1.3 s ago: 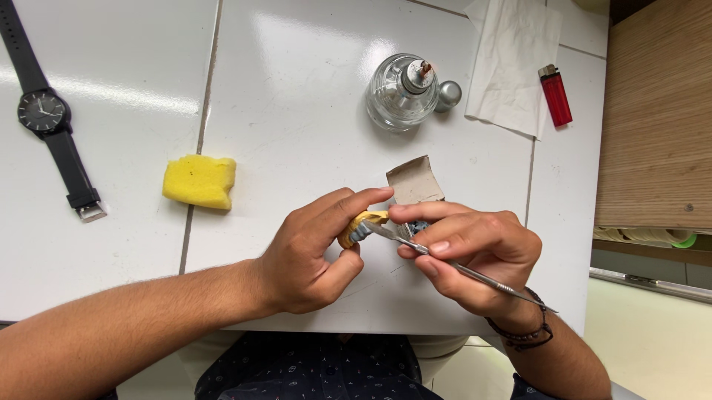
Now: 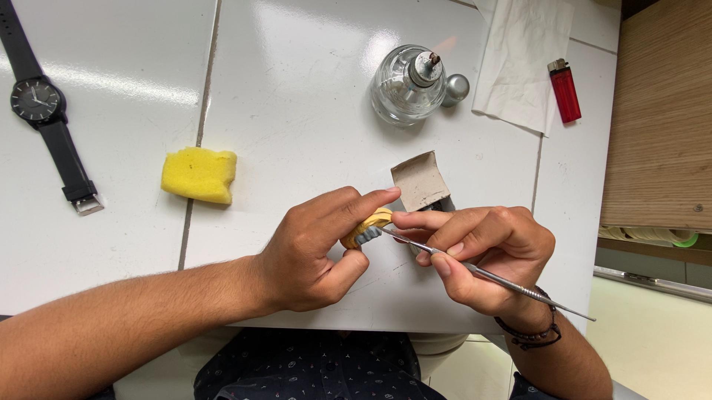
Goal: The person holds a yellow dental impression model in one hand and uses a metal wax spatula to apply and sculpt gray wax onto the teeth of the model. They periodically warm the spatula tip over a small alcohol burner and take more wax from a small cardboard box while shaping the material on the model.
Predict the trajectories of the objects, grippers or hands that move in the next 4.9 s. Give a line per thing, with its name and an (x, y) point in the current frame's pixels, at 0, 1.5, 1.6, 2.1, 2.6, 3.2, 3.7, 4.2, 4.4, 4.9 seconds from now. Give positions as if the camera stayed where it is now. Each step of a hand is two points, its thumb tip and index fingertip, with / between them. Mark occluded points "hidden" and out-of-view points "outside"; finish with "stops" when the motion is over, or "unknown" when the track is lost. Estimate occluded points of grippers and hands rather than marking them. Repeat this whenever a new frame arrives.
yellow dental model with gray wax: (365, 227) (367, 228) (370, 227) (374, 206) (365, 203) (364, 203) (364, 204) (364, 204) (364, 204) (379, 218)
metal wax spatula: (481, 272) (495, 272) (499, 261) (478, 254) (477, 269) (477, 271) (478, 274) (478, 274) (478, 274) (487, 262)
left hand: (348, 246)/(394, 189) (352, 247)/(395, 188) (364, 245)/(395, 181) (384, 234)/(382, 174) (376, 226)/(374, 178) (376, 225)/(374, 179) (376, 227)/(374, 179) (377, 228)/(374, 180) (377, 228)/(374, 180) (385, 250)/(391, 181)
right hand: (437, 248)/(456, 250) (453, 246)/(473, 249) (464, 235)/(480, 236) (441, 227)/(458, 233) (433, 236)/(450, 242) (431, 238)/(448, 245) (430, 240)/(449, 249) (429, 241)/(451, 249) (428, 242)/(452, 250) (449, 232)/(465, 235)

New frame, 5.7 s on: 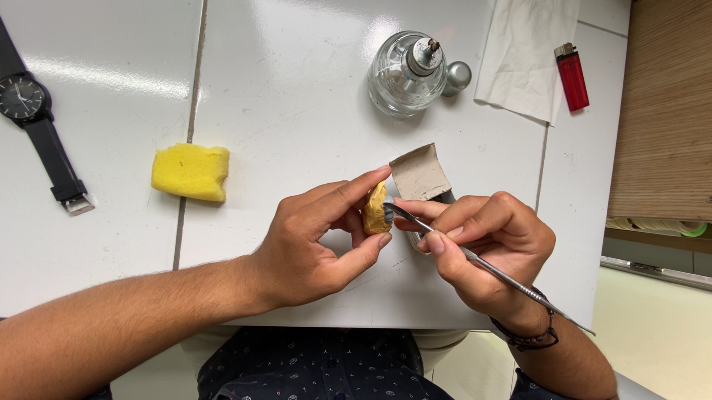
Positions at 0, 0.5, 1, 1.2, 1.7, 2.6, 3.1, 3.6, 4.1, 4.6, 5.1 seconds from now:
yellow dental model with gray wax: (376, 209) (376, 209) (363, 214) (359, 220) (355, 244) (355, 247) (355, 247) (355, 230) (359, 229) (355, 224) (355, 216)
metal wax spatula: (485, 264) (488, 270) (501, 233) (499, 233) (482, 233) (479, 243) (478, 227) (466, 214) (440, 216) (434, 224) (459, 215)
left hand: (380, 241)/(389, 165) (380, 241)/(390, 165) (339, 229)/(392, 184) (329, 224)/(393, 194) (334, 226)/(398, 238) (333, 236)/(397, 243) (332, 236)/(396, 244) (336, 219)/(396, 220) (343, 234)/(385, 227) (350, 210)/(394, 193) (344, 207)/(390, 195)
right hand: (438, 229)/(457, 238) (440, 234)/(461, 240) (464, 202)/(483, 208) (459, 201)/(478, 207) (442, 203)/(465, 207) (455, 207)/(453, 200) (458, 202)/(465, 203) (460, 202)/(453, 187) (388, 226)/(407, 202) (380, 228)/(404, 207) (403, 204)/(433, 193)

